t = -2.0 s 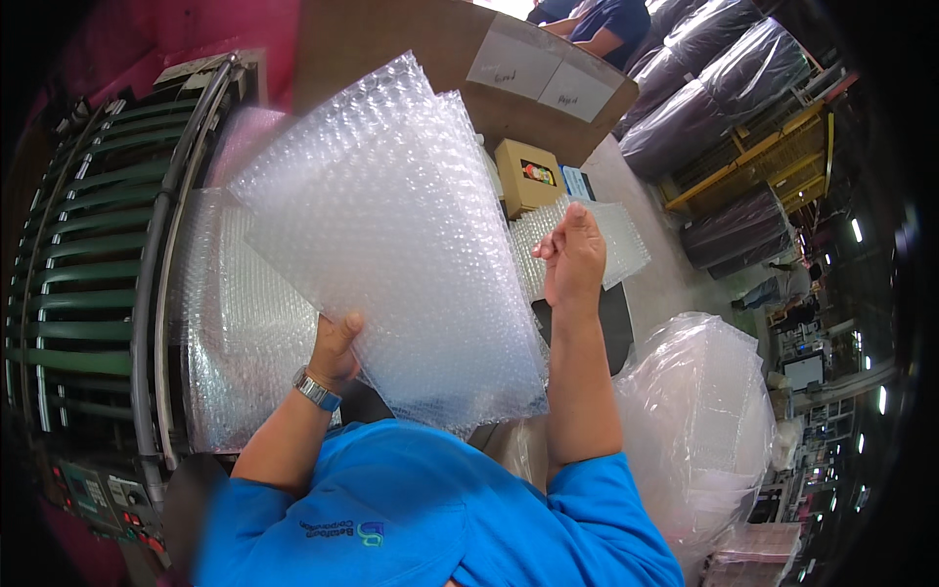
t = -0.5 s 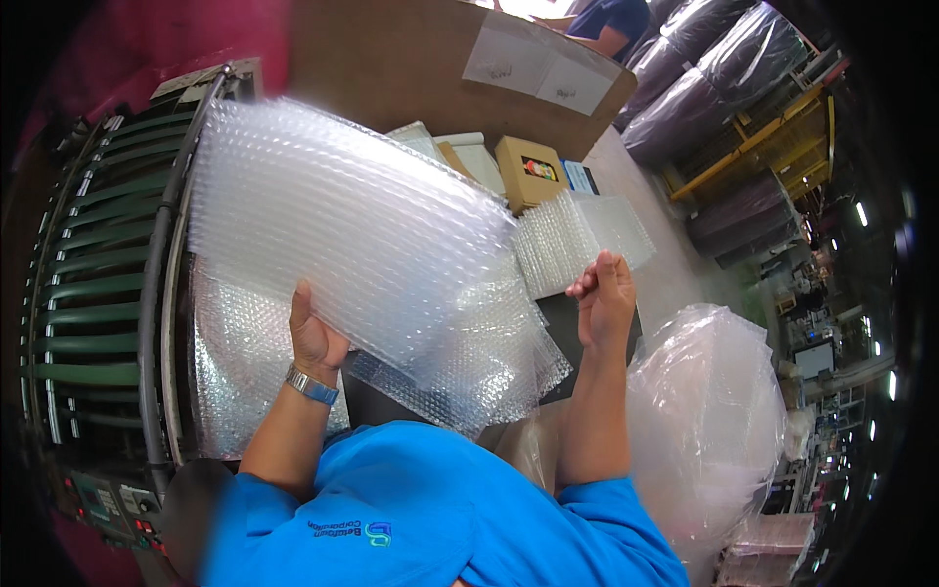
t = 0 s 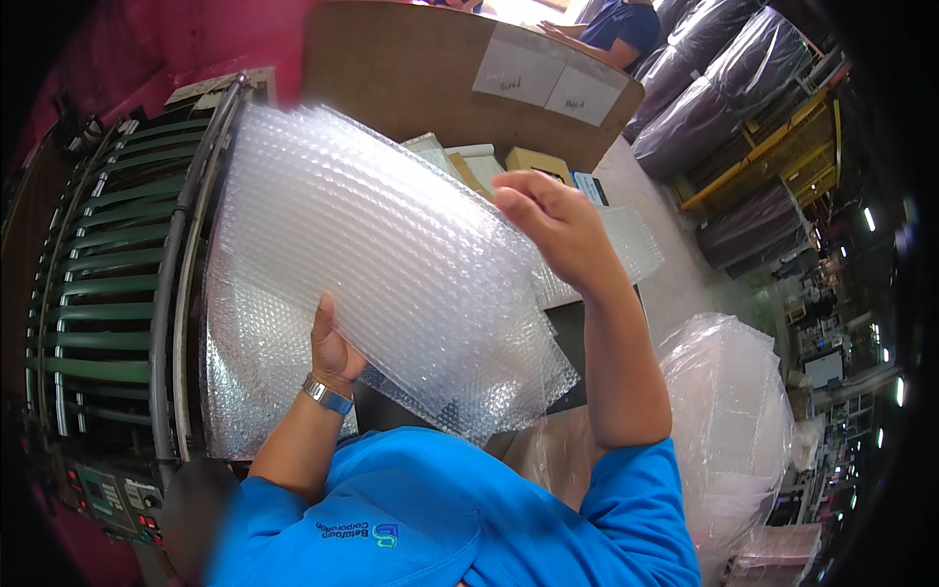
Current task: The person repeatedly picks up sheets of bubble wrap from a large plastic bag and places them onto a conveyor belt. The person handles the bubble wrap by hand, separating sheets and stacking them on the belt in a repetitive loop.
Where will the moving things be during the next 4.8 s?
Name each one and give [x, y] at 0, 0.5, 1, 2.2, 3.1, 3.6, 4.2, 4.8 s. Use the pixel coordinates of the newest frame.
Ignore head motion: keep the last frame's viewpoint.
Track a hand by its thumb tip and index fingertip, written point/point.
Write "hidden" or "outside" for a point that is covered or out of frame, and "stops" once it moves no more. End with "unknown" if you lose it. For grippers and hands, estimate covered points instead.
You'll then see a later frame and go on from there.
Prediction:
stack of bubble wrap sheets: [384, 257] [377, 259] [375, 258] [390, 271] [697, 360] [803, 408] [747, 426] hidden
large clear plastic bag: [722, 433] [722, 433] [722, 433] [722, 433] [722, 433] [729, 470] [754, 465] [692, 434]
left hand: [321, 295]/[360, 270] [322, 298]/[360, 273] [325, 300]/[361, 275] [328, 303]/[384, 286] [589, 362]/[592, 335] [671, 335]/[668, 344] [806, 333]/[814, 316] [504, 402]/[499, 382]
right hand: [502, 194]/[499, 198] [502, 147]/[501, 153] [513, 170]/[513, 181] [602, 235]/[583, 221] [713, 452]/[742, 422] [778, 481]/[794, 480] [741, 464]/[762, 438] [759, 469]/[770, 447]

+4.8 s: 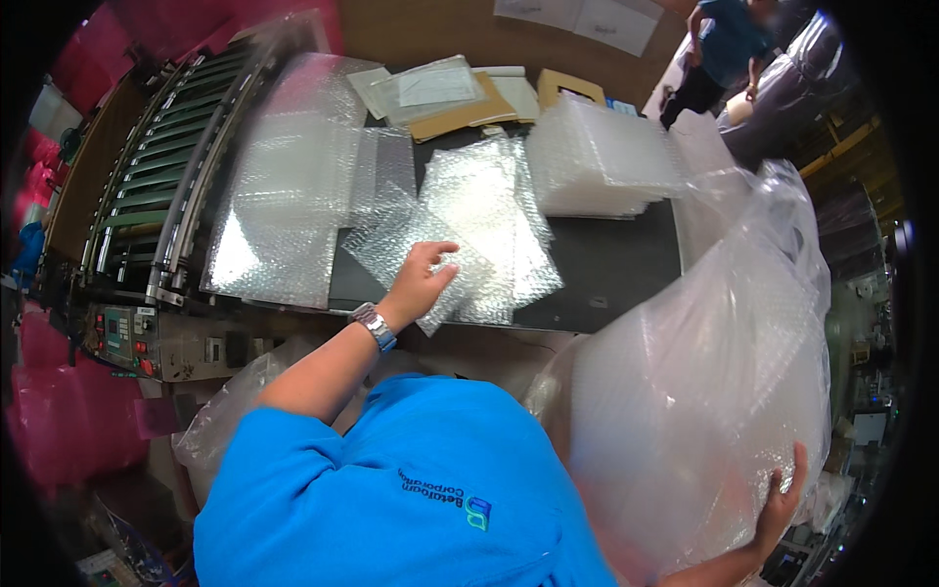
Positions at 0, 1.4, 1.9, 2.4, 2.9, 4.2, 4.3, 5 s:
stack of bubble wrap sheets: [315, 176] [325, 183] [324, 181] [358, 192] [375, 182] [373, 135] [371, 134] [380, 113]
large clear plastic bag: [697, 382] [723, 366] stops
left hand: [454, 270]/[455, 250] [283, 190]/[285, 184] [311, 194]/[295, 177] [325, 182]/[326, 186] [362, 210]/[362, 198] [349, 107]/[335, 129] [347, 104]/[333, 126] [308, 90]/[320, 119]
right hand: [779, 472]/[801, 447] [413, 148]/[432, 159] [339, 150]/[358, 156] [355, 145]/[380, 151] [355, 181]/[400, 150] [437, 144]/[428, 152] [437, 145]/[426, 153] [459, 115]/[436, 125]

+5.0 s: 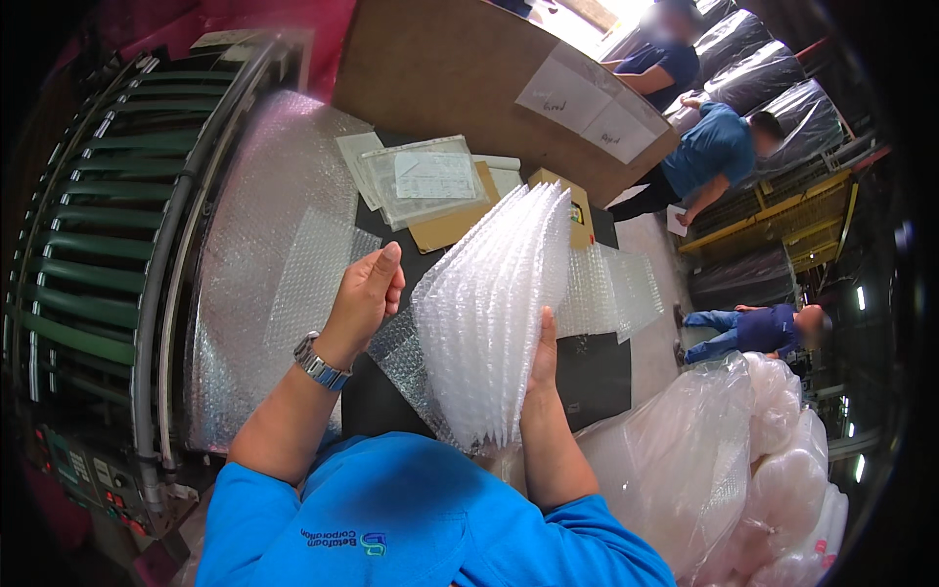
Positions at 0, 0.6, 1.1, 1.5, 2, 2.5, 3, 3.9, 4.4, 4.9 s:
stack of bubble wrap sheets: [491, 311] [481, 306] [491, 310] [491, 314] [488, 314] [482, 312] [480, 310] [438, 307] [387, 315] [404, 344]
left hand: [390, 243]/[394, 285] [375, 249]/[383, 281] [399, 272]/[385, 299] [396, 277]/[382, 304] [408, 272]/[393, 296] [376, 236]/[375, 258] [340, 230]/[346, 257] [379, 295]/[377, 261] [329, 302]/[377, 300] [334, 339]/[379, 331]
right hand: [552, 310]/[504, 292] [557, 312]/[516, 291] [563, 318]/[528, 295] [561, 324]/[528, 301] [557, 328]/[523, 302] [549, 326]/[514, 302] [545, 322]/[512, 300] [518, 323]/[511, 286] [522, 325]/[493, 303] [520, 366]/[507, 388]

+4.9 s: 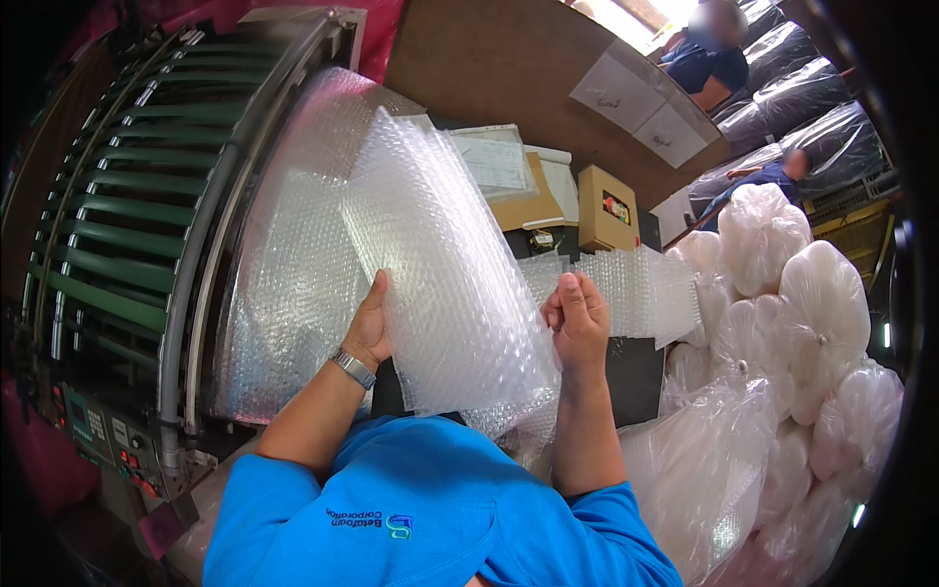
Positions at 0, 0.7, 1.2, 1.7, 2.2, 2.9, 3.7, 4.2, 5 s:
stack of bubble wrap sheets: [448, 279] [464, 332] [487, 378] [617, 557] outside [702, 586] hidden hidden hidden
stack of bubble wrap sheets: [308, 264] [308, 264] [308, 264] [308, 264] [308, 264] [308, 264] [308, 264] [308, 264] [341, 346]
large clear plastic bag: [697, 477] [697, 477] [697, 477] [697, 477] [697, 477] outside [664, 555] stops
left hand: [379, 269]/[422, 270] [382, 313]/[432, 314] [407, 372]/[452, 365] [570, 565]/[590, 511] [627, 584]/[621, 573] outside [512, 531]/[511, 520] [384, 430]/[389, 422] [351, 351]/[339, 325]
right hand: [567, 275]/[555, 300] [583, 371]/[560, 375] [645, 485]/[632, 447] outside/[646, 564] outside outside/[709, 576] outside/[589, 566] [469, 402]/[457, 400] [430, 352]/[425, 357]

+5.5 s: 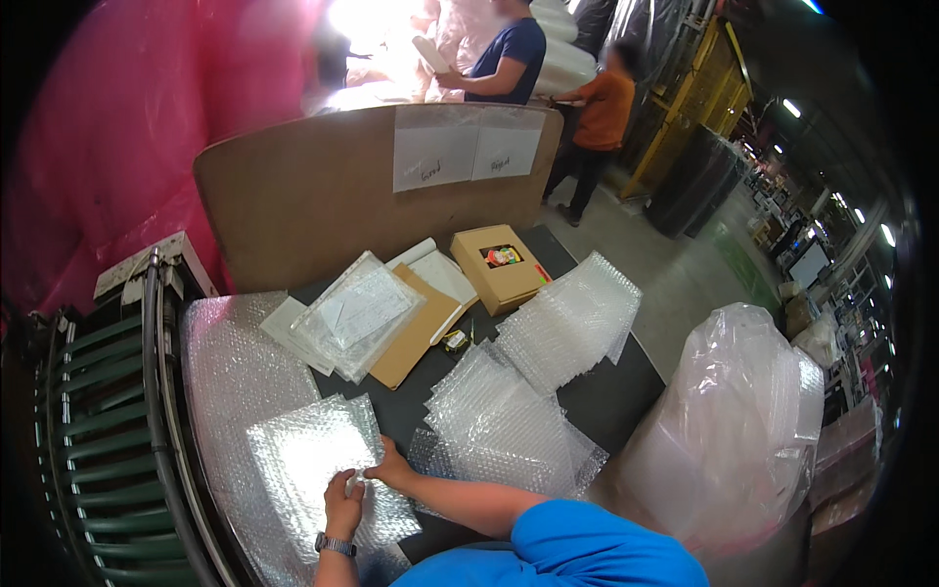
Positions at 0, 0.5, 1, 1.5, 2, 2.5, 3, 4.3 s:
stack of bubble wrap sheets: [326, 470] [364, 490] [366, 476] [377, 473] [409, 466] [467, 442] [420, 500] [401, 493]
left hand: [357, 485]/[346, 471] [353, 489]/[336, 474] [374, 491]/[363, 473] [364, 488]/[336, 481] [394, 495]/[390, 505] [341, 477]/[360, 487] [344, 404]/[354, 420] [344, 468]/[359, 453]
right hand: [362, 473]/[379, 435] [379, 501]/[377, 443] [379, 498]/[377, 441] [415, 477]/[419, 429] [466, 452]/[453, 427] [482, 446]/[445, 454] [466, 471]/[433, 482] [443, 404]/[450, 419]

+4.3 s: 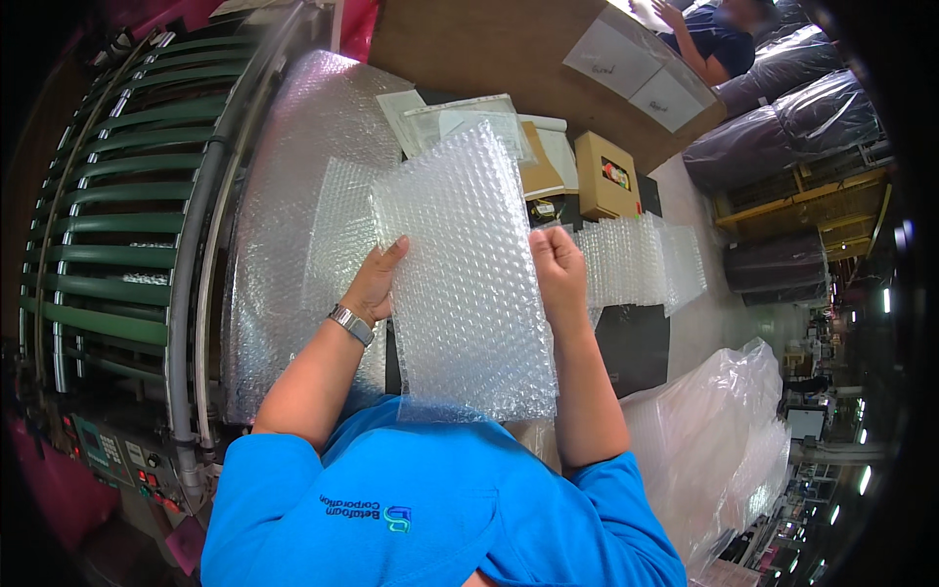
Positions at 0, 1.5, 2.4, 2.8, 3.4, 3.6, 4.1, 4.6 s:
stack of bubble wrap sheets: [467, 279] [474, 250] [592, 364] [555, 333] [504, 370] [470, 341] [462, 337] [534, 343]
left hand: [407, 238]/[421, 238] [407, 247]/[424, 237] [539, 352]/[549, 338] [464, 337]/[488, 315] [382, 364]/[406, 314] [376, 370]/[405, 315] [374, 358]/[409, 314] [463, 349]/[492, 312]
right hand: [547, 226]/[541, 246] [648, 316]/[644, 297] [732, 413]/[717, 417] [710, 382]/[703, 369] [647, 363]/[633, 357] [704, 339]/[674, 347] [722, 324]/[694, 319] [700, 405]/[676, 374]

